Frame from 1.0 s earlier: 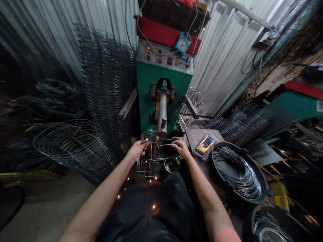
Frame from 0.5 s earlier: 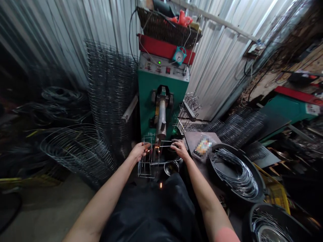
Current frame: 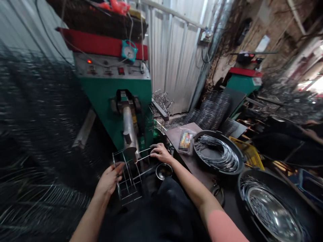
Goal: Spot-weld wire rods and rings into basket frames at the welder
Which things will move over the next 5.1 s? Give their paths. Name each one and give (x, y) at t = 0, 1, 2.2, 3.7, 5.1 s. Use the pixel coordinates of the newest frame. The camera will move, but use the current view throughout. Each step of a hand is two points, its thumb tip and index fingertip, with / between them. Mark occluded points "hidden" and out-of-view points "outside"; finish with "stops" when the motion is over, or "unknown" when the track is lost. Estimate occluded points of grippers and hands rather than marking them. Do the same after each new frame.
wire basket frame with loop handles: (131, 175) (148, 232) (140, 213) (130, 189) (135, 180)
left hand: (126, 165)/(123, 164) (117, 231)/(121, 226) (131, 233)/(124, 212) (121, 184)/(117, 185) (126, 169)/(125, 173)
right hand: (150, 156)/(150, 156) outside (164, 173)/(161, 172) (152, 165)/(154, 165) (153, 156)/(153, 154)

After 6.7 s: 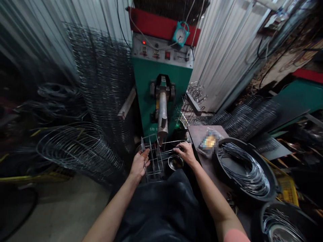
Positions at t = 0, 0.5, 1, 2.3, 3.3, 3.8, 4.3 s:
wire basket frame with loop handles: (155, 157) (156, 157) (156, 155) (151, 172) (154, 228) (147, 218) (147, 219)
left hand: (150, 150)/(146, 152) (151, 148)/(147, 150) (151, 144)/(148, 147) (140, 160)/(136, 166) (151, 173)/(154, 155) (147, 164)/(151, 151) (149, 162)/(151, 154)
right hand: (174, 148)/(176, 149) (174, 145)/(177, 147) (173, 141)/(176, 144) (178, 157)/(180, 150) (171, 165)/(172, 157) (169, 156)/(166, 153) (169, 160)/(165, 154)

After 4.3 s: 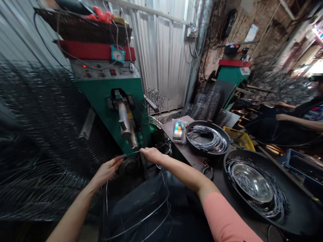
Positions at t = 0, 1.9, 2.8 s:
wire basket frame with loop handles: (137, 207) (142, 199) (141, 198)
left hand: (123, 161)/(125, 156) (125, 151)/(129, 150) (125, 151)/(129, 150)
right hand: (144, 154)/(139, 152) (142, 146)/(140, 147) (141, 147)/(140, 147)

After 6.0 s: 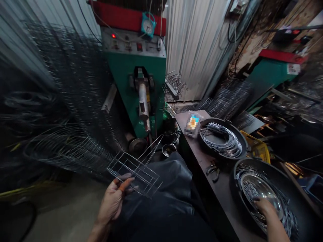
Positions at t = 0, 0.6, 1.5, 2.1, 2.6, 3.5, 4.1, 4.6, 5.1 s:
wire basket frame with loop handles: (136, 171) (135, 165) (133, 157) (132, 154) (130, 155) (128, 165) (134, 168) (136, 170) (135, 172)
short wire rod: hidden (192, 160) (151, 135) (148, 132) hidden hidden hidden hidden hidden

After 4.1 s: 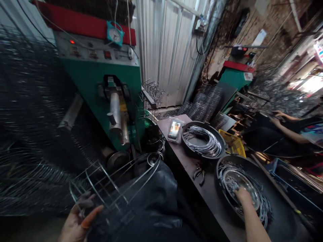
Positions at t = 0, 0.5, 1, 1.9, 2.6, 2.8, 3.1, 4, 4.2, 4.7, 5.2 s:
wire basket frame with loop handles: (108, 192) (112, 193) (111, 196) (112, 192) (107, 196) (107, 197) (102, 202) (102, 183) (104, 182) (101, 179) (101, 179)
short wire rod: hidden hidden (145, 162) (135, 156) (131, 158) (131, 160) (129, 160) (126, 147) (125, 145) hidden hidden
left hand: (101, 206)/(91, 201) (106, 205)/(101, 197) (100, 207)/(95, 201) (100, 204)/(96, 198) (93, 209)/(92, 202) (88, 206)/(65, 202) (127, 172)/(121, 164) (124, 156)/(121, 154) (122, 153)/(119, 152) (122, 150)/(118, 151) (119, 148)/(116, 149)
right hand: (236, 190)/(236, 193) (239, 185)/(238, 184) (146, 164)/(147, 167) (136, 157)/(139, 160) (132, 158)/(135, 162) (132, 159)/(134, 163) (130, 160)/(133, 163) (127, 147)/(130, 151) (126, 145)/(129, 149) (127, 157)/(126, 158) (123, 172)/(123, 176)

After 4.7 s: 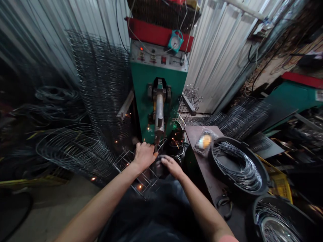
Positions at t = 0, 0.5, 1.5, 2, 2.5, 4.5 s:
wire basket frame with loop handles: (136, 173) (136, 173) (104, 219) hidden hidden hidden
left hand: (157, 151)/(152, 150) (155, 148)/(151, 147) outside outside outside unknown
right hand: (160, 160)/(158, 160) (155, 175)/(153, 177) (150, 196)/(144, 188) (143, 194)/(143, 194) (160, 184)/(163, 180) (179, 199)/(169, 190)

